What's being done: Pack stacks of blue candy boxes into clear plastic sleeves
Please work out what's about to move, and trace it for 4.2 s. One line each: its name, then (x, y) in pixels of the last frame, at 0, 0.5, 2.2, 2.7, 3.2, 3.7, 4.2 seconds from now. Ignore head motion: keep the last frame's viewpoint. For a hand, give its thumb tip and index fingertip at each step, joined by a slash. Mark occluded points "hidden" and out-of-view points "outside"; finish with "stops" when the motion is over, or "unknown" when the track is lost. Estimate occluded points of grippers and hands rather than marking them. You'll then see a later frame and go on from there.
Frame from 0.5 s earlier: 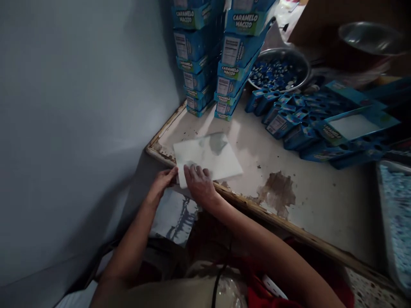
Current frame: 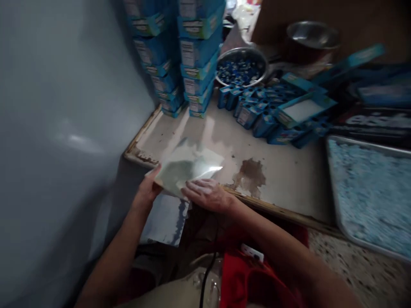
stack of clear plastic sleeves: (189, 169) (271, 167) (283, 175) stops
pack of blue candy boxes: (200, 16) (200, 16) outside (220, 160) (232, 189) (239, 207) (239, 205)
clear plastic sleeve: hidden hidden hidden hidden (290, 179) (370, 85) (236, 142)
left hand: (166, 167)/(170, 173) (243, 172)/(236, 169) outside (239, 189)/(198, 159) (218, 201)/(217, 195) (245, 249)/(227, 204) (218, 222)/(224, 208)
right hand: (187, 195)/(182, 193) (294, 200)/(283, 196) (290, 204)/(284, 208) (297, 198)/(303, 203) (321, 191)/(302, 189) (313, 136)/(305, 140) (230, 163)/(232, 163)

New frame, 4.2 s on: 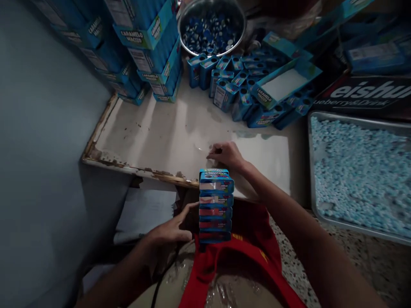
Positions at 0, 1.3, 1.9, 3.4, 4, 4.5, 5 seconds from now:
pack of blue candy boxes: (215, 205) (214, 204) (214, 204) (210, 204) (209, 204) (238, 213) (242, 216)
clear plastic sleeve: (212, 133) (209, 149) (220, 138) (199, 134) (195, 134) (253, 143) (252, 147)
left hand: (191, 232)/(202, 208) (190, 165)/(190, 172) (193, 178)/(193, 178) (187, 184)/(186, 183) (187, 189)/(186, 194) (221, 192)/(218, 195) (225, 201)/(221, 203)
right hand: (207, 157)/(210, 156) (229, 168)/(230, 171) (236, 183)/(231, 186) (228, 196)/(223, 196) (228, 192)/(225, 199) (265, 208)/(262, 214) (265, 214)/(264, 213)

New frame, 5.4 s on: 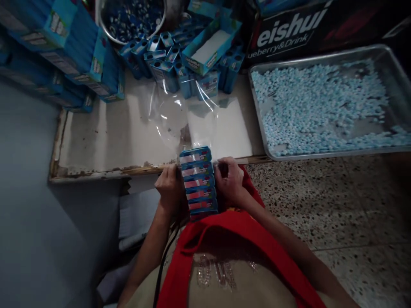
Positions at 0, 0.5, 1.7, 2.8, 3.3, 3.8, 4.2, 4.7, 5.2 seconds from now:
pack of blue candy boxes: (198, 181) (197, 179) (199, 185) (191, 149) (187, 143) (374, 232) outside outside (275, 268)
clear plastic sleeve: (185, 120) (178, 124) (198, 173) (192, 149) (185, 143) (363, 226) outside outside (272, 266)
right hand: (215, 166)/(215, 163) (213, 157)/(213, 162) (222, 208)/(216, 189) (210, 180)/(206, 171) (188, 142)/(194, 142) (361, 269)/(348, 233) outside outside (272, 267)/(269, 264)

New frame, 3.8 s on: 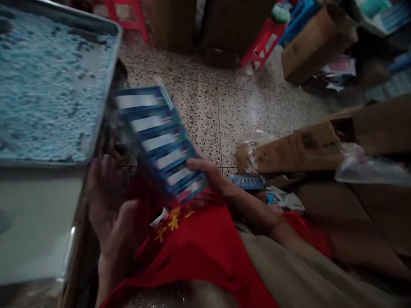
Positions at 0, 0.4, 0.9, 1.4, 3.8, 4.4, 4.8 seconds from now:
pack of blue candy boxes: (161, 144) (252, 173) (257, 180) (229, 162) hidden hidden hidden
clear plastic sleeve: (161, 144) (252, 173) (257, 180) (229, 162) hidden hidden hidden
right hand: (185, 165)/(174, 147) (254, 175)/(253, 173) (256, 185)/(255, 183) (230, 163)/(228, 163) (37, 266)/(25, 257) (100, 234)/(107, 226) (86, 220)/(93, 213)

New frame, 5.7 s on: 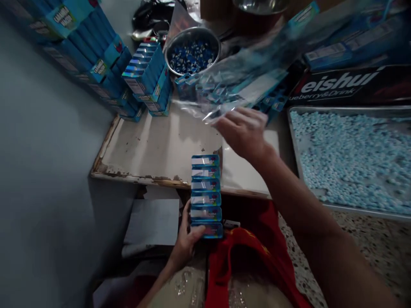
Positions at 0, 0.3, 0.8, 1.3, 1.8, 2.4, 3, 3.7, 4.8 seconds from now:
clear plastic sleeve: (225, 86) (199, 136) (196, 142) (199, 142) (202, 142) (200, 131) (198, 129) (198, 131) (204, 137)
left hand: (203, 225)/(192, 199) (193, 247)/(194, 202) (193, 157)/(191, 154) (188, 157)/(189, 162) (187, 161)/(186, 166) (185, 166)/(187, 167) (188, 169)/(189, 169) (187, 174)/(188, 176) (187, 183)/(188, 188)
right hand: (213, 123)/(216, 132) (204, 156)/(207, 157) (205, 160)/(209, 161) (210, 158)/(215, 161) (219, 161)/(222, 166) (218, 163)/(217, 164) (223, 169)/(220, 171) (221, 171)/(219, 176) (225, 183)/(223, 177)

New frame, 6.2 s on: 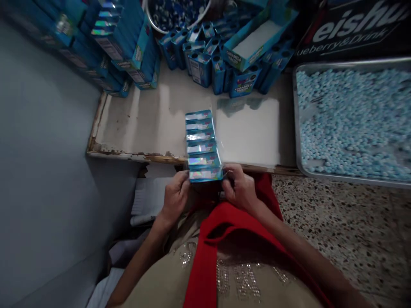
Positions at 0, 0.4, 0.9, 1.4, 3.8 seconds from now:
pack of blue candy boxes: (203, 146) (202, 142) (203, 141) (201, 141) (77, 124)
clear plastic sleeve: (203, 145) (202, 141) (204, 140) (203, 142) (79, 125)
left hand: (188, 184)/(194, 184) (199, 179)/(183, 158) (200, 178)/(195, 167) (195, 182)/(190, 176) (67, 118)/(74, 118)
right hand: (225, 184)/(222, 177) (214, 179)/(220, 156) (217, 177)/(218, 173) (223, 177)/(222, 179) (86, 134)/(95, 127)

